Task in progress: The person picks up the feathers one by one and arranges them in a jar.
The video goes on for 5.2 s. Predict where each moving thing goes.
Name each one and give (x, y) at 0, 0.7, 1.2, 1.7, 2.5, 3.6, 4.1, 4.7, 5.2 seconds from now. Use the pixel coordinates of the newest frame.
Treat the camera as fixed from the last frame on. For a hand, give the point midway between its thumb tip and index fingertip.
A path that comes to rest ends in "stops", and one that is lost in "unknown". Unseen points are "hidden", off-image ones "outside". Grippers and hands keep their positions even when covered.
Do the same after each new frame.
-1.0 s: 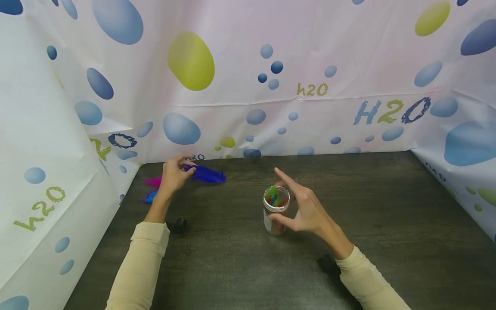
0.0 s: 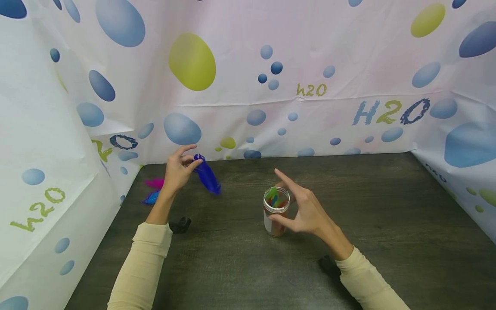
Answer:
dark blue feather: (207, 176) (211, 179) (216, 174) (227, 169) (237, 169) (257, 172) (268, 179) (274, 189) (281, 198)
left hand: (198, 153) (201, 150) (204, 145) (210, 140) (218, 137) (243, 140) (255, 148) (270, 161) (273, 168)

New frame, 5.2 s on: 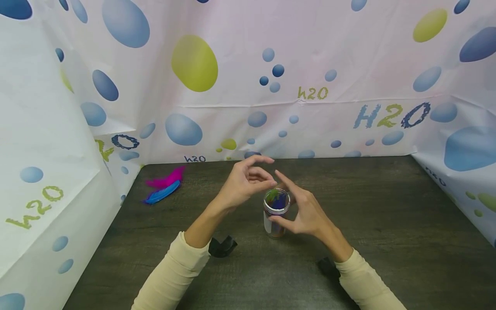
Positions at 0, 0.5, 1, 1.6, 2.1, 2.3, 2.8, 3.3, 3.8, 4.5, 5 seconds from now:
light blue feather: (164, 193) (164, 193) (164, 193) (164, 193) (164, 193) (164, 193) (164, 192) (166, 191) (176, 198) (179, 197) (181, 195)
left hand: (273, 173) (260, 169) (211, 163) (183, 170) (176, 175) (174, 178) (175, 181) (175, 182) (173, 180) (172, 177) (170, 175)

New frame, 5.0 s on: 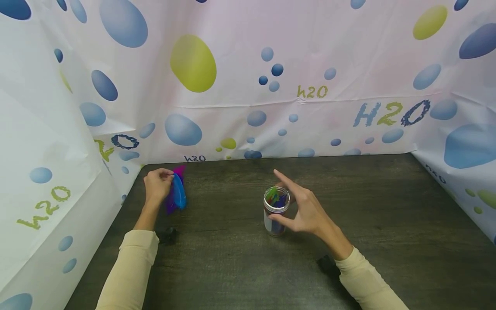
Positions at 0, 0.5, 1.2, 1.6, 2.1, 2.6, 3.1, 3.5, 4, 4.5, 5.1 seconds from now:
light blue feather: (179, 191) (182, 185) (176, 182) (177, 181) (190, 180) (199, 179) (211, 175) (223, 172) (240, 170) (249, 172) (258, 173)
purple feather: (171, 202) (182, 198) stops
left hand: (170, 175) (168, 171) (166, 167) (167, 163) (171, 159) (179, 153) (189, 149) (201, 146) (218, 142) (228, 141) (237, 142)

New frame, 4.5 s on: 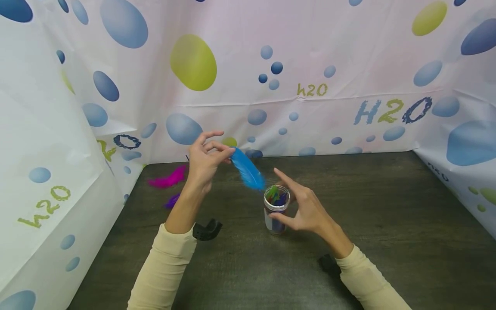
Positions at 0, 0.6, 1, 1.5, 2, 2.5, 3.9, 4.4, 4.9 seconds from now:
light blue feather: (248, 170) (257, 171) (262, 173) (268, 180) (273, 188) (279, 198) stops
left hand: (228, 140) (237, 141) (242, 143) (252, 149) (262, 158) (267, 164) (223, 181) (198, 182) (185, 180)

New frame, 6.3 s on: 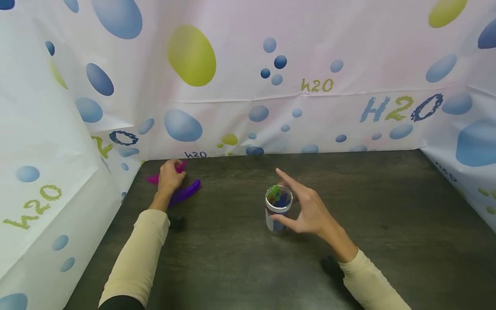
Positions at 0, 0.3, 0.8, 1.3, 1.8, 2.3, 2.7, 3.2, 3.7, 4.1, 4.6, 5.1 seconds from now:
magenta feather: (180, 168) (180, 168) (181, 165) (181, 166) (183, 170) (184, 171) (189, 166) (199, 162) (206, 160) (208, 167) (219, 165) (229, 166)
magenta feather: (153, 179) (153, 179) (153, 179) (153, 179) (153, 176) (154, 170) (169, 180) stops
left hand: (181, 168) (181, 165) (180, 163) (180, 166) (181, 167) (181, 159) (186, 153) (192, 149) (198, 145) (204, 149) (215, 148) (225, 147)

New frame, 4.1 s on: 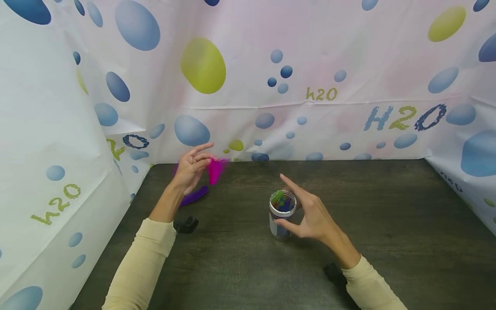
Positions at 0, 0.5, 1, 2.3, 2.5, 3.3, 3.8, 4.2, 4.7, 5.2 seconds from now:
magenta feather: (215, 169) (226, 167) (236, 168) (274, 187) (277, 188) (285, 201) stops
left hand: (211, 151) (223, 151) (232, 150) (269, 169) (273, 171) (280, 190) (280, 191) stops

